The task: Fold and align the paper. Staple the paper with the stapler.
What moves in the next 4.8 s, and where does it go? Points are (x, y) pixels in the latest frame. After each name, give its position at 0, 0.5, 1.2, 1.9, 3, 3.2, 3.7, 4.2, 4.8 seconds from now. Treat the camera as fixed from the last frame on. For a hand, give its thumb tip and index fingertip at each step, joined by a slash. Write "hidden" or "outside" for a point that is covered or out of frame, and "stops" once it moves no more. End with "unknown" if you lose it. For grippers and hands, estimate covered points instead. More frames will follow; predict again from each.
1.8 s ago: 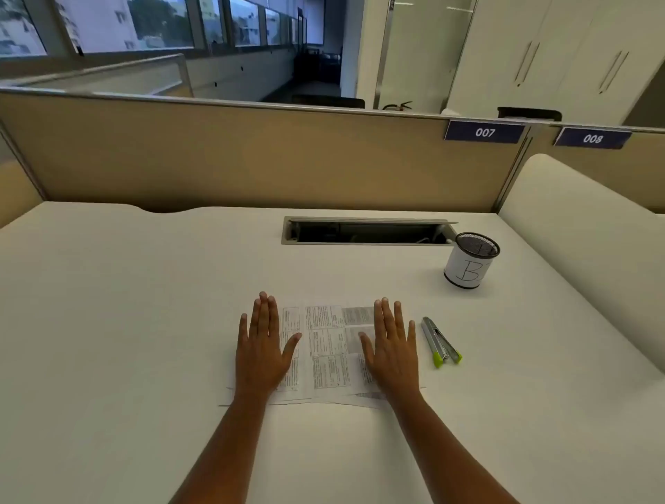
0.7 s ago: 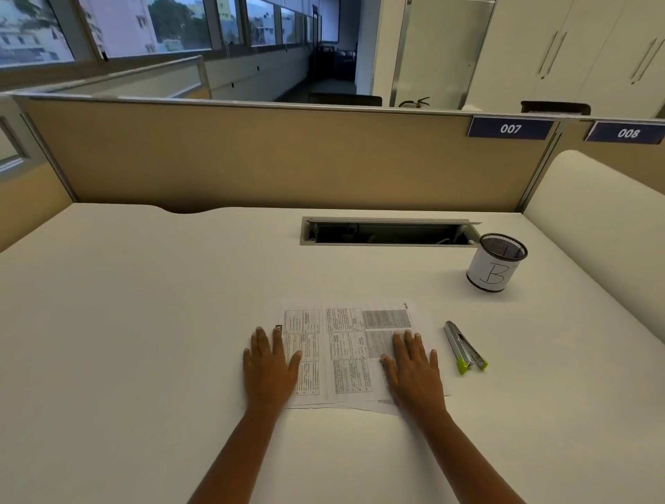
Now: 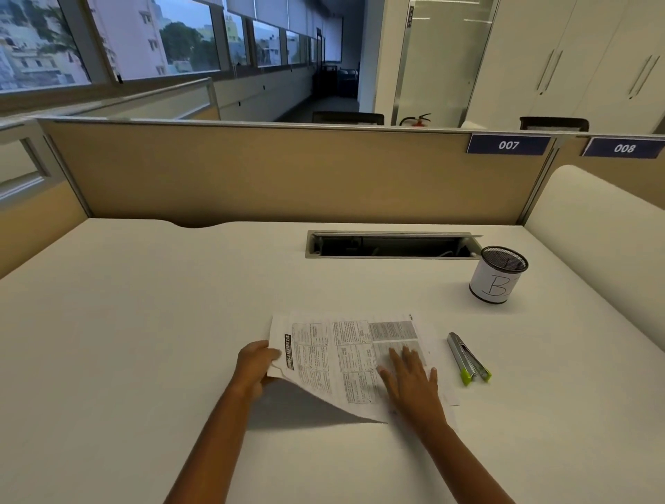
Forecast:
printed white paper sheets: (353, 364) (365, 349) (347, 338) (346, 322) (348, 295) (333, 303) (333, 328) (340, 324) (347, 317)
silver stapler with green tips: (468, 360) (468, 360) (468, 360) (468, 360) (468, 360) (468, 360) (454, 357) (374, 309) (377, 298)
left hand: (278, 358)/(281, 346) (310, 309)/(301, 298) (340, 295)/(342, 296) (330, 284)/(335, 277) (285, 241)/(290, 242) (286, 258)/(287, 255) (303, 273)/(309, 274) (326, 270)/(329, 267) (337, 266)/(330, 262)
right hand: (381, 367)/(389, 343) (352, 332)/(348, 338) (349, 291)/(343, 298) (354, 272)/(353, 256) (428, 252)/(427, 238) (447, 310)/(446, 303) (453, 361)/(452, 365) (364, 293)/(345, 300) (363, 275)/(344, 290)

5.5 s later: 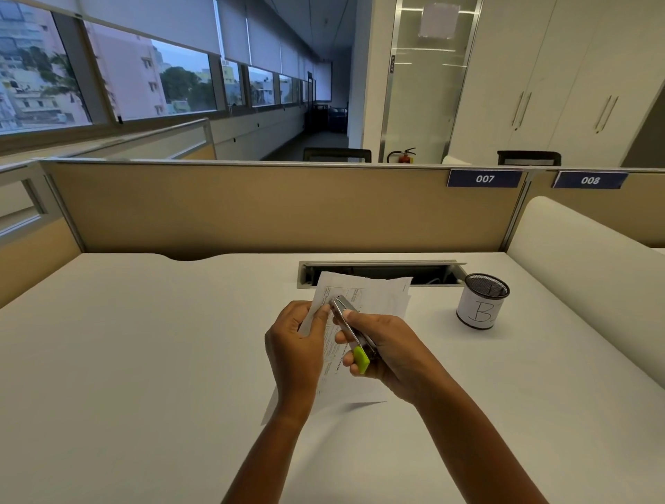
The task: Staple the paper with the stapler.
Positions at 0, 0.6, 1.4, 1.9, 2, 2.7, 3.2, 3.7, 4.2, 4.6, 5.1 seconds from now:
printed white paper sheets: (335, 358) (340, 369) (353, 378) (354, 377) (356, 377) (363, 383) (365, 291) (357, 356) (360, 360) (367, 361) (364, 367)
silver stapler with green tips: (353, 335) (357, 335) (369, 322) (366, 320) (364, 320) (361, 319) (358, 346) (379, 313) (382, 314) (382, 311) (370, 309)
left hand: (325, 306)/(317, 306) (328, 311)/(324, 310) (329, 302)/(340, 310) (333, 300)/(344, 308) (333, 297)/(344, 307) (335, 295)/(341, 307) (332, 261)/(338, 268) (351, 289)/(352, 285) (349, 290)/(352, 289) (354, 288)/(357, 286) (349, 284)/(354, 290)
right hand: (342, 307)/(329, 325) (345, 311)/(338, 323) (350, 326)/(356, 309) (351, 325)/(352, 305) (350, 326)/(351, 304) (352, 339)/(350, 310) (362, 363)/(349, 336) (365, 320)/(368, 297) (367, 322)/(370, 299) (368, 318)/(373, 292) (366, 333)/(367, 298)

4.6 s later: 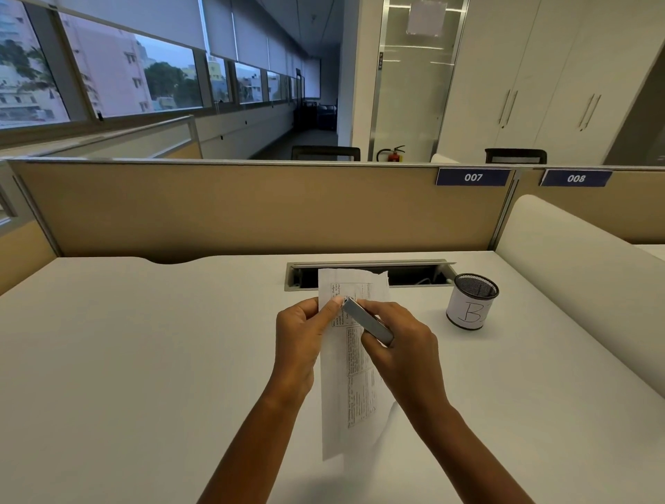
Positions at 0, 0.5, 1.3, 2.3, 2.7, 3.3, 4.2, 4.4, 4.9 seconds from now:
printed white paper sheets: (353, 372) (350, 379) (360, 386) (354, 373) (358, 381) (358, 378) (355, 375) (351, 373) (347, 364)
silver stapler with green tips: (368, 321) (356, 318) (346, 319) (365, 315) (360, 311) (371, 327) (377, 330) (379, 332) (383, 335)
left hand: (339, 295)/(343, 293) (334, 290)/(340, 296) (343, 291)/(340, 296) (339, 287)/(345, 292) (339, 284)/(347, 293) (352, 282)/(360, 296) (349, 297)/(348, 292) stops
right hand: (354, 326)/(360, 298) (352, 341)/(353, 305) (354, 339)/(350, 310) (361, 333)/(358, 299) (365, 330)/(358, 296) (349, 332)/(340, 314) (358, 317)/(354, 315) (361, 318)/(354, 330) (364, 313)/(349, 322)

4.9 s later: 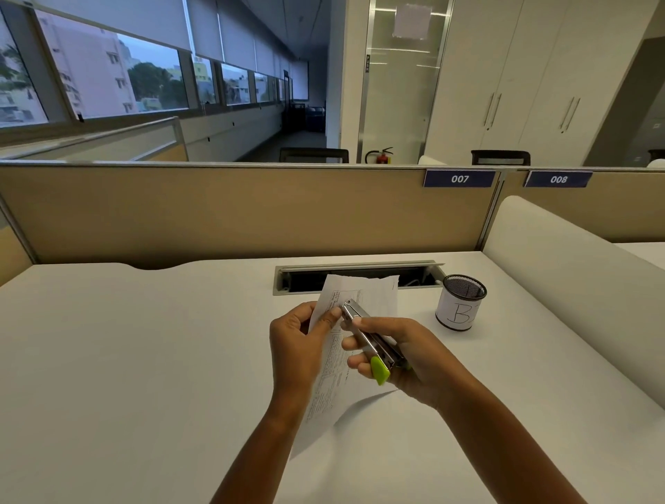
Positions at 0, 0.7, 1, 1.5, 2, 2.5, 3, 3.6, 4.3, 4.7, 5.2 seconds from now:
printed white paper sheets: (335, 372) (343, 385) (348, 386) (341, 372) (336, 360) (333, 375) (337, 384) (342, 392) (347, 395) (346, 399) (361, 408)
silver stapler with green tips: (371, 341) (366, 338) (366, 336) (368, 333) (368, 336) (359, 340) (360, 342) (356, 338) (367, 348) (364, 347) (371, 351)
left hand: (336, 304)/(335, 302) (333, 309)/(332, 311) (332, 308)/(328, 311) (329, 294)/(335, 295) (333, 302)/(330, 298) (328, 308)/(320, 304) (325, 309)/(323, 308) (328, 311)/(322, 307) (322, 317)/(326, 323) (329, 319)/(331, 324) (333, 321)/(338, 325)
right hand: (352, 319)/(337, 329) (346, 321)/(344, 333) (345, 322)/(343, 327) (349, 319)/(342, 323) (348, 315)/(337, 328) (341, 322)/(333, 336) (341, 324)/(332, 335) (339, 321)/(340, 324) (349, 338)/(346, 329) (343, 334)/(339, 328) (349, 340)/(345, 335)

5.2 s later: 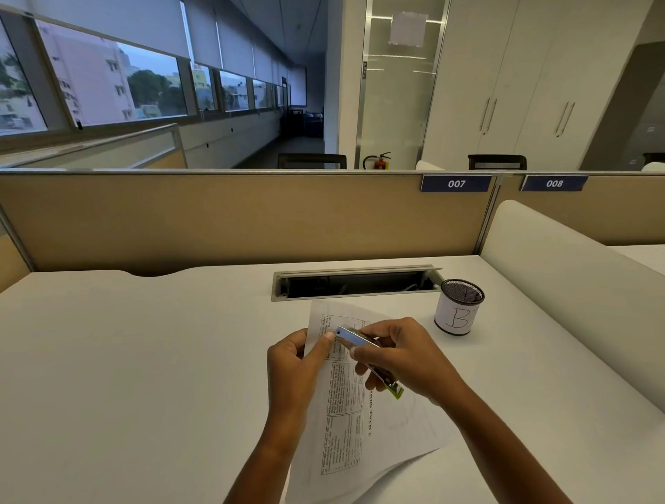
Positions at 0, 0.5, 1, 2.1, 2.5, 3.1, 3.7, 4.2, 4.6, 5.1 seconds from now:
silver stapler with green tips: (369, 357) (368, 355) (374, 345) (384, 340) (349, 351) (354, 351) (349, 354) (337, 365) (358, 355) (354, 347)
left hand: (331, 328)/(335, 332) (331, 329)/(334, 333) (334, 321)/(337, 324) (318, 338)/(325, 343) (321, 333)/(333, 339) (321, 334)/(330, 342) (322, 330)/(332, 345) (331, 328)/(338, 343) (327, 335)/(333, 338) (332, 328)/(338, 334)
right hand: (346, 347)/(342, 341) (349, 345)/(341, 342) (355, 336)/(349, 346) (367, 317)/(361, 334) (338, 352)/(337, 348) (338, 346)/(339, 334) (332, 356)/(329, 336) (331, 385)/(323, 364) (342, 359)/(338, 340) (346, 347)/(344, 334)

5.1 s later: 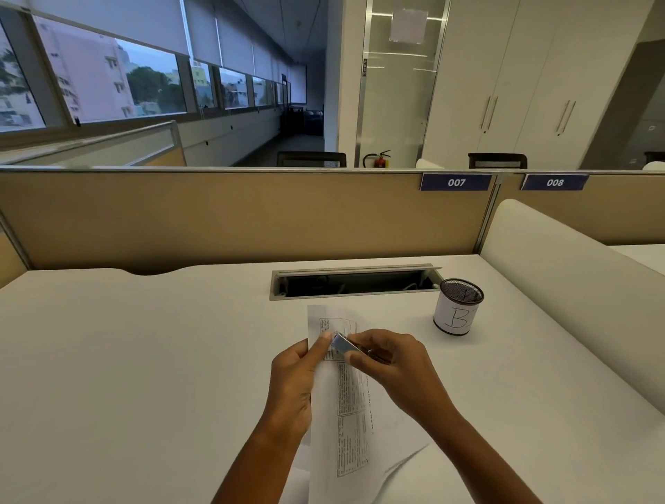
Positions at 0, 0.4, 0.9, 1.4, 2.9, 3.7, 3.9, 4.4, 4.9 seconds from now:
printed white paper sheets: (355, 412) (351, 408) (347, 410) (348, 413) (355, 417) (350, 415) (346, 418) (347, 424) (353, 415)
silver stapler with green tips: (351, 348) (355, 347) (356, 350) (352, 353) (364, 353) (359, 349) (354, 352) (339, 347) (339, 349)
left hand: (329, 329)/(336, 335) (325, 327)/(331, 330) (324, 329)/(330, 332) (323, 326)/(331, 334) (330, 337)/(336, 339) (325, 335)/(333, 338) (327, 322)/(337, 340) (325, 319)/(333, 337) (323, 314)/(332, 326)
right hand: (343, 348)/(341, 335) (342, 342)/(343, 324) (342, 346)/(344, 323) (338, 349)/(335, 324) (346, 354)/(345, 330) (342, 344)/(341, 320) (341, 347)/(338, 321) (336, 360)/(329, 336) (336, 361)/(330, 336)

